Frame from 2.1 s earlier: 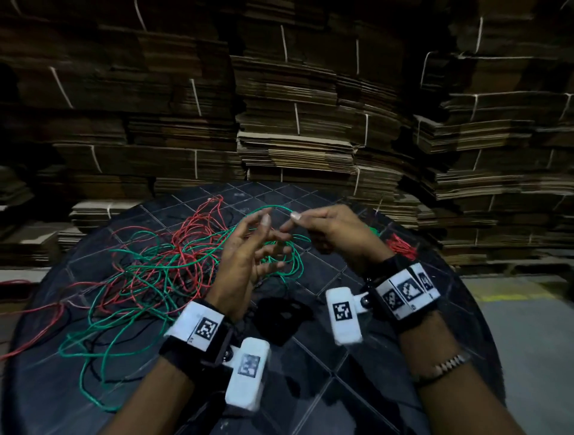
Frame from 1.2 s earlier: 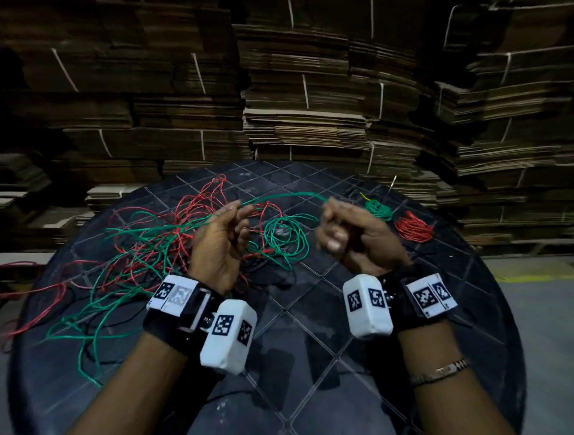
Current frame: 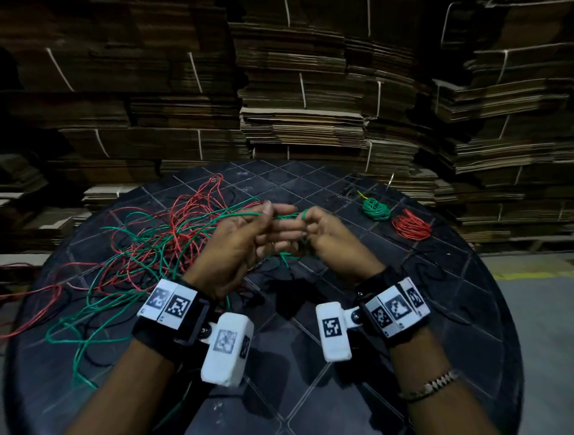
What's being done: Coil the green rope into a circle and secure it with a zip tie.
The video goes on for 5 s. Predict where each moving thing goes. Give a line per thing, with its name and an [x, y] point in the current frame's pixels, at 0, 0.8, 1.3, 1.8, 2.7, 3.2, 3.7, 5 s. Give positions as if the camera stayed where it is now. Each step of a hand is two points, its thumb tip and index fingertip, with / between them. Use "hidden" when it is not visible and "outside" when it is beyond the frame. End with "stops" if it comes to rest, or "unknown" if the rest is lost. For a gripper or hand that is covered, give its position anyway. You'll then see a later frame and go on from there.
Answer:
long green rope: [289, 217] [299, 216] [312, 199] [288, 214] [334, 202] [331, 215] [296, 252] [299, 248]
left hand: [271, 205]/[292, 209] [273, 205]/[278, 197] [273, 208]/[281, 224] [248, 198]/[253, 208] [285, 221]/[296, 235] [300, 237]/[306, 244] [285, 235]/[263, 249] [264, 207]/[265, 218]
right hand: [297, 240]/[295, 225] [314, 221]/[324, 232] [331, 198]/[324, 211] [299, 216]/[326, 235] [347, 194]/[331, 171] [315, 227]/[316, 209] [299, 251]/[271, 255] [288, 206]/[274, 238]

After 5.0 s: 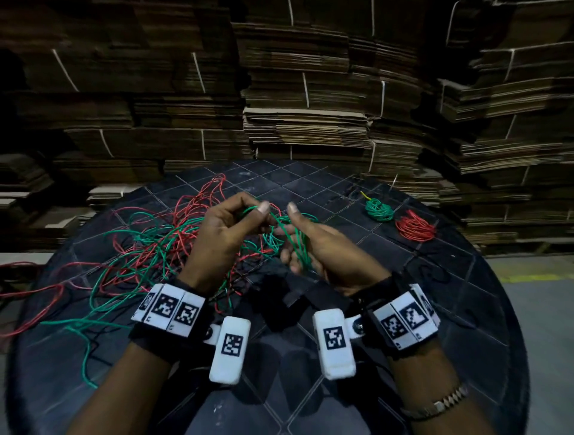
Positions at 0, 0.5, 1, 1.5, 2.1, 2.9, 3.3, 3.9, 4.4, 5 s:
long green rope: [300, 249] [321, 206] [344, 211] [297, 253] [357, 201] [297, 257] [329, 223] [349, 220] [289, 264] [366, 201]
left hand: [265, 207]/[266, 218] [276, 213]/[261, 231] [312, 270]/[323, 269] [289, 229]/[277, 226] [282, 221]/[280, 231] [251, 199]/[249, 206] [264, 200]/[247, 229] [283, 227]/[265, 239] [246, 193]/[249, 196] [254, 194]/[257, 217]
right hand: [289, 207]/[275, 239] [337, 185]/[333, 214] [329, 211]/[318, 202] [293, 208]/[256, 244] [389, 180]/[358, 168] [277, 231]/[269, 272] [335, 188]/[307, 225] [342, 206]/[333, 208] [268, 224]/[259, 286] [383, 185]/[365, 170]

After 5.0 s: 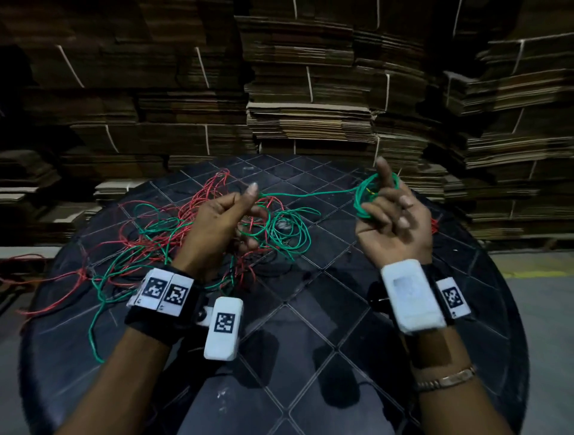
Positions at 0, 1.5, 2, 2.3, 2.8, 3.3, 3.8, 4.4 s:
long green rope: [368, 194] [309, 229] [380, 195] [342, 209] [295, 247] [349, 201] [337, 216] [298, 258]
left hand: [256, 187]/[259, 210] [266, 193]/[260, 217] [280, 206]/[281, 234] [302, 236]/[295, 249] [290, 218]/[289, 226] [272, 199]/[268, 224] [282, 209]/[283, 221] [282, 210]/[277, 222]
right hand: [384, 178]/[366, 163] [312, 199]/[299, 241] [404, 181]/[378, 160] [350, 181]/[326, 184] [291, 202]/[275, 277] [371, 170]/[361, 200] [332, 192]/[326, 190] [272, 233]/[262, 270]

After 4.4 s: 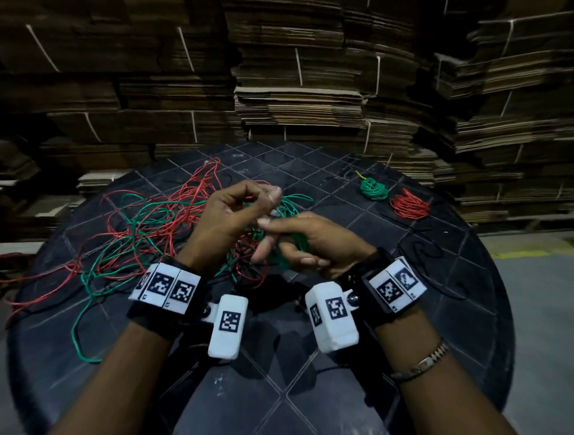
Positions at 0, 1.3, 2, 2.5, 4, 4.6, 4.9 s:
long green rope: [291, 244] [297, 211] [354, 190] [319, 214] [352, 193] [340, 195] [353, 194]
loose tangled red rope: [175, 220] [175, 220] [210, 200] [182, 220] [206, 206] [197, 220] [186, 217]
left hand: [274, 195]/[270, 208] [270, 202]/[265, 184] [219, 184]/[211, 166] [272, 216]/[267, 208] [269, 222]/[261, 221] [312, 227]/[318, 220] [268, 204]/[263, 198]
right hand: [264, 218]/[255, 256] [276, 207]/[277, 226] [327, 177]/[333, 185] [298, 198]/[298, 201] [352, 168]/[348, 167] [335, 168]/[330, 171] [348, 167]/[345, 169]

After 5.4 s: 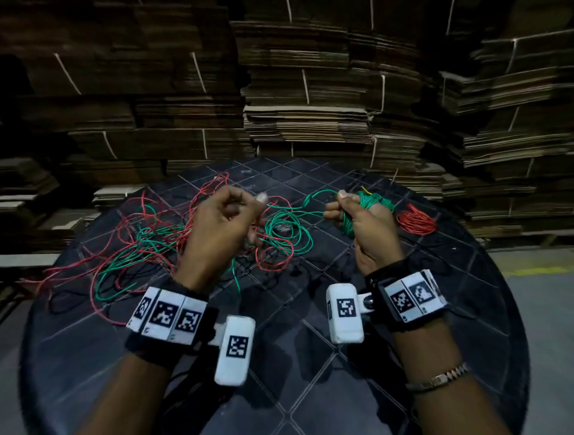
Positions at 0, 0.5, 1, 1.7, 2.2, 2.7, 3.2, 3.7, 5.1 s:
long green rope: [357, 208] [313, 235] [329, 220] [360, 202] [304, 247] [304, 236] [381, 192] [313, 233] [353, 204]
left hand: [266, 198]/[259, 204] [266, 195]/[268, 218] [265, 205]/[260, 227] [319, 239]/[304, 271] [296, 227]/[286, 234] [280, 205]/[271, 226] [292, 233]/[279, 242] [286, 225]/[280, 231] [284, 222]/[283, 231]
right hand: [341, 193]/[337, 198] [287, 225]/[285, 252] [335, 188]/[336, 235] [372, 180]/[356, 175] [292, 207]/[267, 250] [305, 191]/[300, 230] [402, 175]/[381, 159] [289, 217]/[277, 237] [343, 179]/[344, 174]

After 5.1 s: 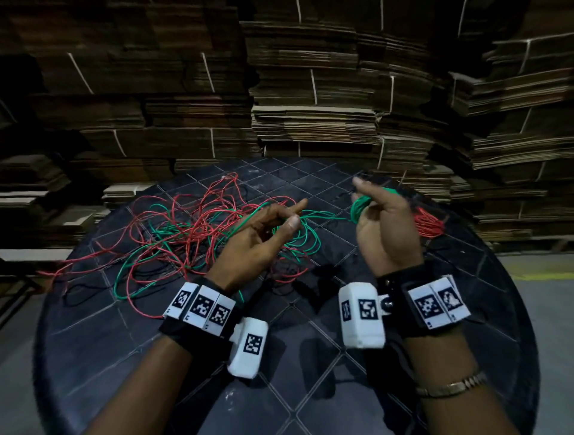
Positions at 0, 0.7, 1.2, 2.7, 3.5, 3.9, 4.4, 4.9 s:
long green rope: [362, 205] [314, 223] [336, 213] [324, 239] [360, 203] [362, 207] [301, 244] [291, 248]
loose tangled red rope: [196, 231] [196, 231] [183, 236] stops
left hand: [293, 222]/[291, 231] [266, 196]/[263, 175] [234, 189]/[233, 200] [255, 188]/[269, 207] [288, 208]/[278, 236] [289, 206]/[277, 239] [280, 207]/[278, 217] [274, 208]/[273, 216]
right hand: [353, 181]/[354, 175] [288, 231]/[296, 249] [314, 212]/[311, 226] [298, 227]/[296, 253] [377, 177]/[352, 165] [352, 195]/[346, 190] [277, 249]/[277, 266] [270, 251]/[271, 281]

